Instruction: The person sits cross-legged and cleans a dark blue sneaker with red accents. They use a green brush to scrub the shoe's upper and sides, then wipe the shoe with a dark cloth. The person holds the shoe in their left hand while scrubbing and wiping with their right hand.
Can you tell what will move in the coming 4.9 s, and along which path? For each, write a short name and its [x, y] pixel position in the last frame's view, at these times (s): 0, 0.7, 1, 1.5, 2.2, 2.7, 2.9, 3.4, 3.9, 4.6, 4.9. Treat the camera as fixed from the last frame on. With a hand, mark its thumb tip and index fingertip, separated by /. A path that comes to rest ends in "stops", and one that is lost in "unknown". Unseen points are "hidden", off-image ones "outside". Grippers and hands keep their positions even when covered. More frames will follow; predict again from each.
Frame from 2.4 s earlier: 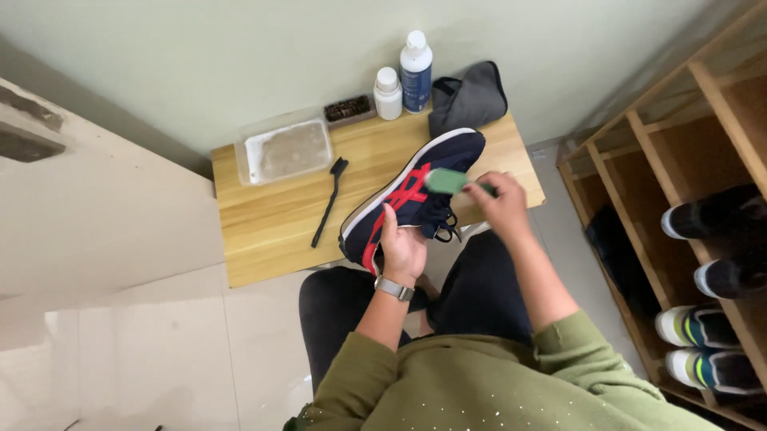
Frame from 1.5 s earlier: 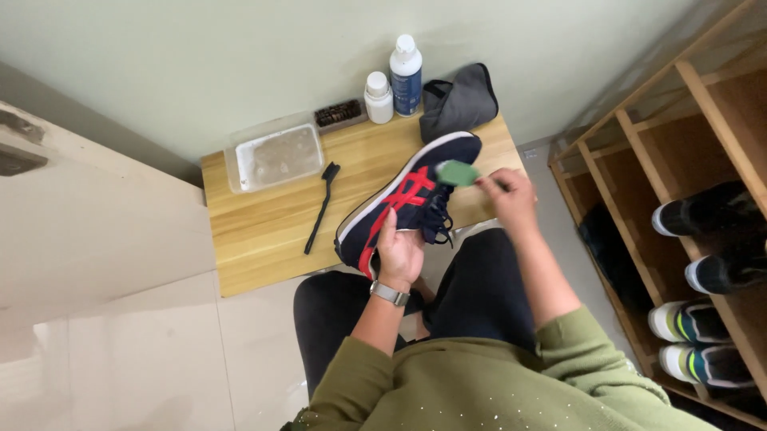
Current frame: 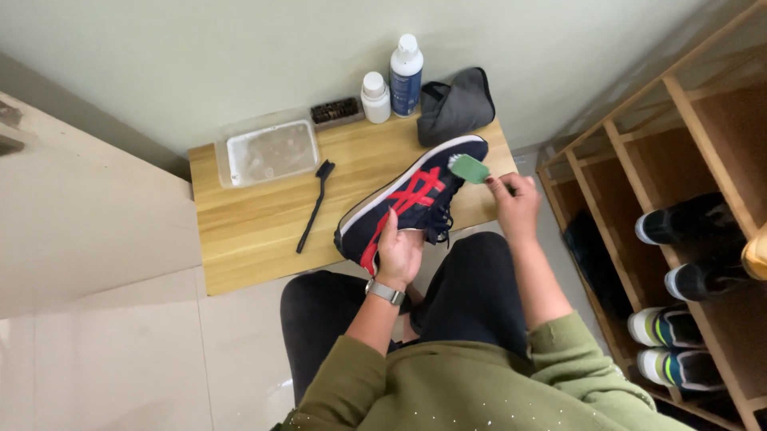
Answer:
dark blue sneaker with red stripes: [411, 199] [411, 194] [411, 195] [417, 204] [424, 209] [432, 221] [431, 217] [430, 220] [432, 220] [426, 213] [428, 207]
green scrub brush: [482, 175] [460, 187] [451, 197] [486, 182] [454, 219] [504, 199] [465, 224] [490, 202] [490, 200] [463, 221] [458, 224]
left hand: [383, 207]/[421, 189] [390, 207]/[426, 188] [392, 208]/[422, 192] [406, 212]/[431, 197] [431, 238]/[436, 233] [456, 243]/[452, 240] [455, 247]/[454, 246] [454, 240]/[452, 243] [454, 245]/[456, 241] [449, 241]/[451, 246] [443, 239]/[449, 230]
right hand: [481, 182]/[485, 188] [470, 191]/[474, 196] [465, 194]/[471, 200] [491, 184]/[494, 191] [473, 203]/[483, 209] [505, 205]/[523, 211] [475, 219]/[494, 220] [492, 201]/[494, 200] [489, 202]/[501, 199] [472, 208]/[483, 210] [468, 208]/[477, 209]

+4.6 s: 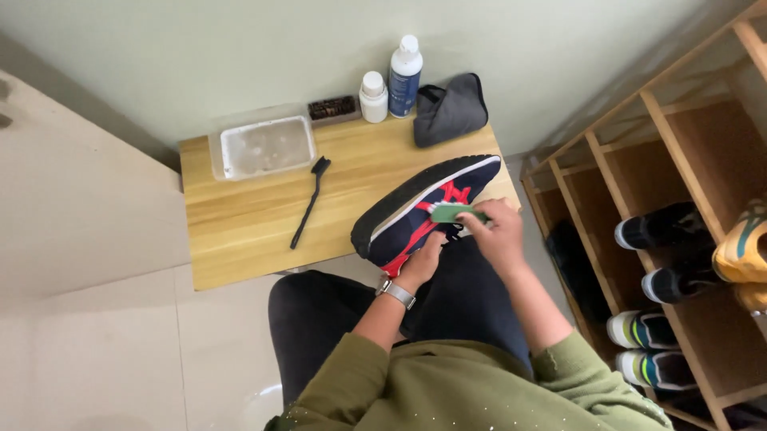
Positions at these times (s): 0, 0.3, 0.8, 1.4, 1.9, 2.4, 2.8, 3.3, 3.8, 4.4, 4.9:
dark blue sneaker with red stripes: [424, 210] [425, 204] [419, 196] [403, 212] [405, 197] [409, 180] [420, 171] [417, 167] [418, 171] [421, 171] [427, 173]
green scrub brush: [464, 214] [458, 216] [507, 161] [401, 140] [362, 154] stops
dark gray cloth: [451, 110] [451, 110] [451, 110] [451, 110] [457, 112] [487, 160] [432, 210] [407, 231] [451, 205] [422, 239] [442, 207]
left hand: [447, 238]/[448, 243] [440, 236]/[446, 227] [382, 169]/[397, 177] [359, 246]/[331, 192] [377, 241]/[335, 185] [379, 203]/[347, 197] [389, 209]/[351, 197] [382, 203]/[351, 196] [386, 210]/[356, 199] [385, 212]/[356, 200] [391, 213]/[362, 204]
right hand: [471, 203]/[481, 205] [467, 203]/[476, 205] [509, 168]/[513, 168] [425, 142]/[417, 132] [462, 136]/[451, 111] [489, 163]/[496, 141] [414, 226]/[407, 208] [412, 235]/[407, 219] [451, 212]/[445, 202] [427, 238]/[419, 226] [442, 215]/[441, 204]

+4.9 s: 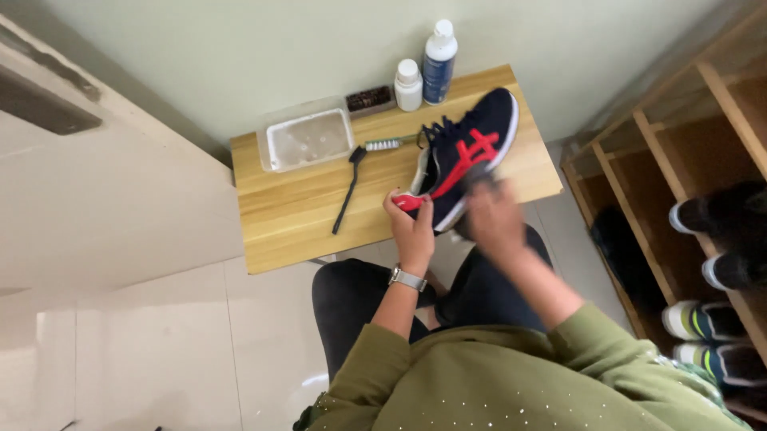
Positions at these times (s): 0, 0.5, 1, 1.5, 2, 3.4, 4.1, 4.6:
dark blue sneaker with red stripes: [461, 159] [470, 161] [481, 178] [483, 184] [480, 187] [464, 169] [481, 172] [468, 177]
dark gray cloth: [477, 192] [456, 215] [465, 208] [460, 213] [533, 162] [517, 179] [489, 198] [543, 156]
left hand: [425, 199]/[397, 192] [435, 203]/[406, 188] [434, 209]/[412, 187] [432, 211]/[413, 187] [434, 215]/[420, 190] [421, 204]/[401, 190] [433, 209]/[417, 187] [415, 205]/[406, 188]
right hand: [477, 200]/[476, 189] [462, 220]/[458, 210] [471, 214]/[466, 206] [462, 224]/[458, 216] [527, 171]/[531, 157] [514, 172]/[519, 155] [494, 202]/[485, 191] [549, 127]/[552, 113]

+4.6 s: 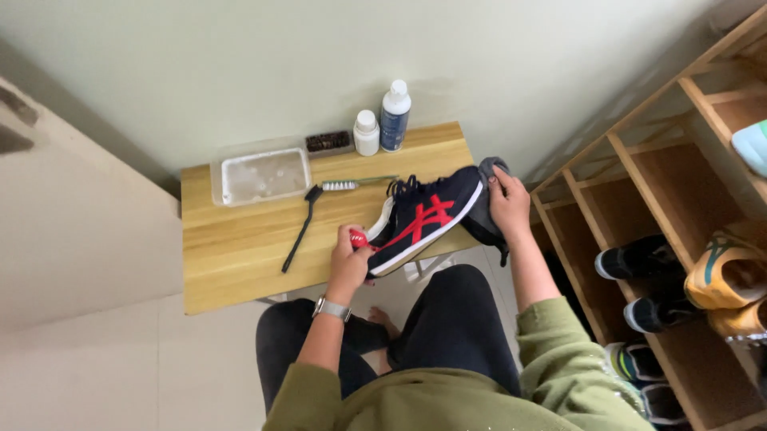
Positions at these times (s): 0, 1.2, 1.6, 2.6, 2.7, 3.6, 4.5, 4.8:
dark gray cloth: [487, 204] [466, 194] [460, 199] [455, 202] [471, 192] [472, 183] [460, 202] [479, 194]
left hand: [368, 243]/[360, 226] [393, 254]/[398, 211] [392, 253]/[397, 212] [391, 254]/[397, 212] [392, 254]/[396, 211] [394, 257]/[397, 212] [396, 242]/[413, 222] [400, 240]/[420, 223]
right hand: [492, 178]/[494, 166] [463, 206]/[456, 201] [464, 202]/[459, 197] [457, 206]/[452, 202] [467, 190]/[463, 185] [467, 173]/[467, 171] [451, 197]/[453, 191] [474, 171]/[477, 166]

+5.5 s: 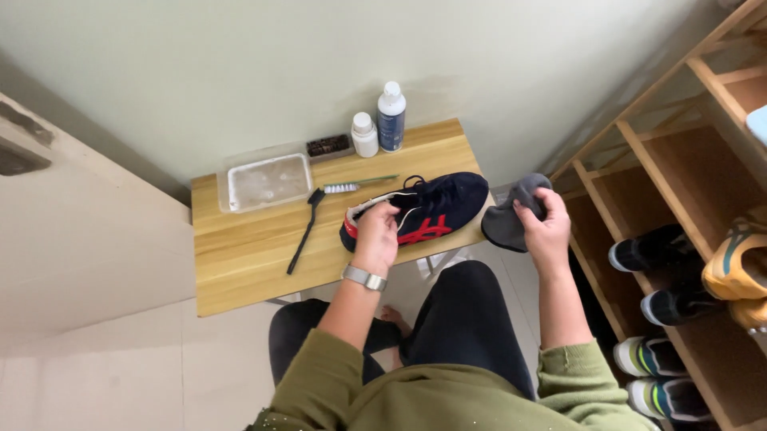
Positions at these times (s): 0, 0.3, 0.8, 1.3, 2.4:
dark gray cloth: [514, 215] [520, 218] [532, 211] [471, 194] [464, 213]
left hand: [399, 209]/[392, 203] [403, 196]/[404, 194] [421, 181]/[425, 185] [405, 178]/[421, 180] [409, 184]/[430, 183]
right hand: [515, 203]/[531, 192] [523, 216]/[539, 213] [538, 189]/[553, 178] [445, 218]/[439, 204] [460, 190]/[454, 176]

